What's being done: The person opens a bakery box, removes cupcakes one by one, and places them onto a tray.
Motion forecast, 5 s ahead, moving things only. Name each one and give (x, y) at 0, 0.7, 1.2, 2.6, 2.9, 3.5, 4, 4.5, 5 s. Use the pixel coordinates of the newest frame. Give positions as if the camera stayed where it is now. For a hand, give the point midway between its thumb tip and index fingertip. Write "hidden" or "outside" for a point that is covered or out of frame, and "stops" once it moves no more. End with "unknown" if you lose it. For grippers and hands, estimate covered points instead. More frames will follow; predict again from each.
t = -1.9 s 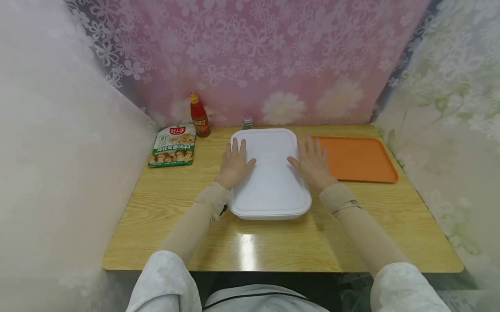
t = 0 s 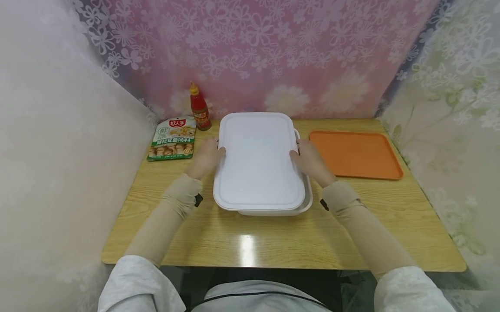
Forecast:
white box lid: (259, 160) (230, 159) (210, 163) (179, 175) (178, 179) (177, 187) (176, 191) (179, 196) (177, 203)
left hand: (227, 143) (199, 144) (182, 150) (149, 168) (148, 171) (149, 179) (148, 182) (151, 185) (150, 188)
right hand: (298, 146) (269, 144) (250, 149) (215, 170) (214, 176) (214, 183) (213, 189) (211, 197) (207, 200)

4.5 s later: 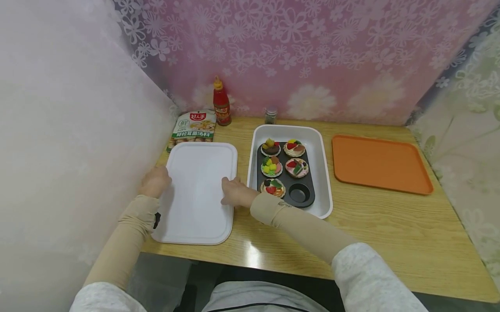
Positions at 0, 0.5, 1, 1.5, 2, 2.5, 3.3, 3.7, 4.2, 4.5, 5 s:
white box lid: (198, 192) (196, 198) (196, 202) stops
left hand: (170, 177) (170, 181) (168, 183) (169, 181) (182, 166) (235, 144) (262, 147) stops
right hand: (228, 194) (224, 197) (223, 201) (224, 200) (230, 182) (270, 146) (297, 142) (300, 145) (299, 152) stops

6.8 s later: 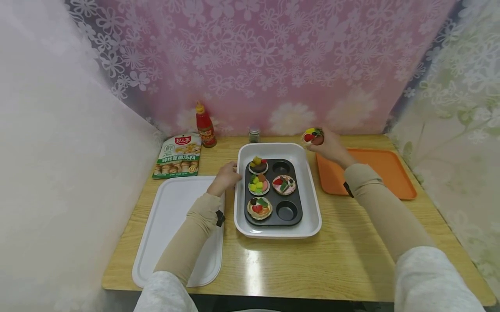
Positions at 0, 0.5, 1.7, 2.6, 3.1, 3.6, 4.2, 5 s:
cream cupcake with red and yellow fruit: (313, 138) (332, 142) (328, 148) stops
right hand: (316, 137) (334, 140) (334, 147) (333, 148) (340, 138) (322, 142) (300, 154) (287, 171)

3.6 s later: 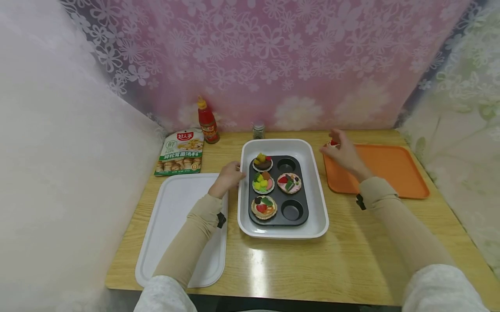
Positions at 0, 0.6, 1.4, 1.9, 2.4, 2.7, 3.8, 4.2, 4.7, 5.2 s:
pink-frosted strawberry cupcake: (289, 183) (289, 183) (289, 183) (289, 183) (289, 182) (289, 182) (288, 181) (289, 178) (289, 173) (297, 164)
right hand: (330, 139) (306, 152) (293, 169) (289, 178) (289, 179) (288, 182) (288, 183) (289, 178) (289, 174) (296, 165)

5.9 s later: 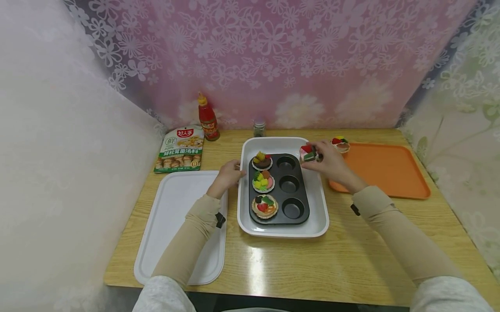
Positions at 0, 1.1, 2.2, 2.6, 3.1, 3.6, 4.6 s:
pink-frosted strawberry cupcake: (309, 153) (343, 142) (366, 138) (365, 142) (362, 145) (360, 145) hidden
right hand: (309, 154) (340, 141) (362, 138) (364, 141) (363, 142) (362, 143) (347, 130)

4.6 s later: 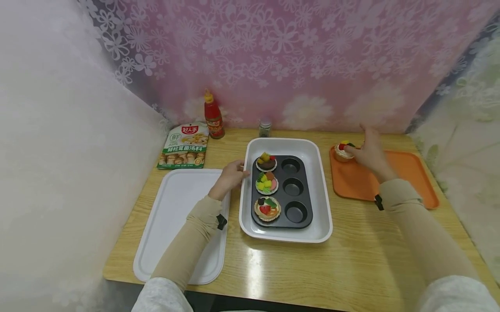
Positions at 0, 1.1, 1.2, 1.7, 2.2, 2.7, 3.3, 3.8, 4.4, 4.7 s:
right hand: (356, 134) (292, 164) (289, 168) (276, 189) (271, 202) (268, 209) (268, 210) (268, 209) stops

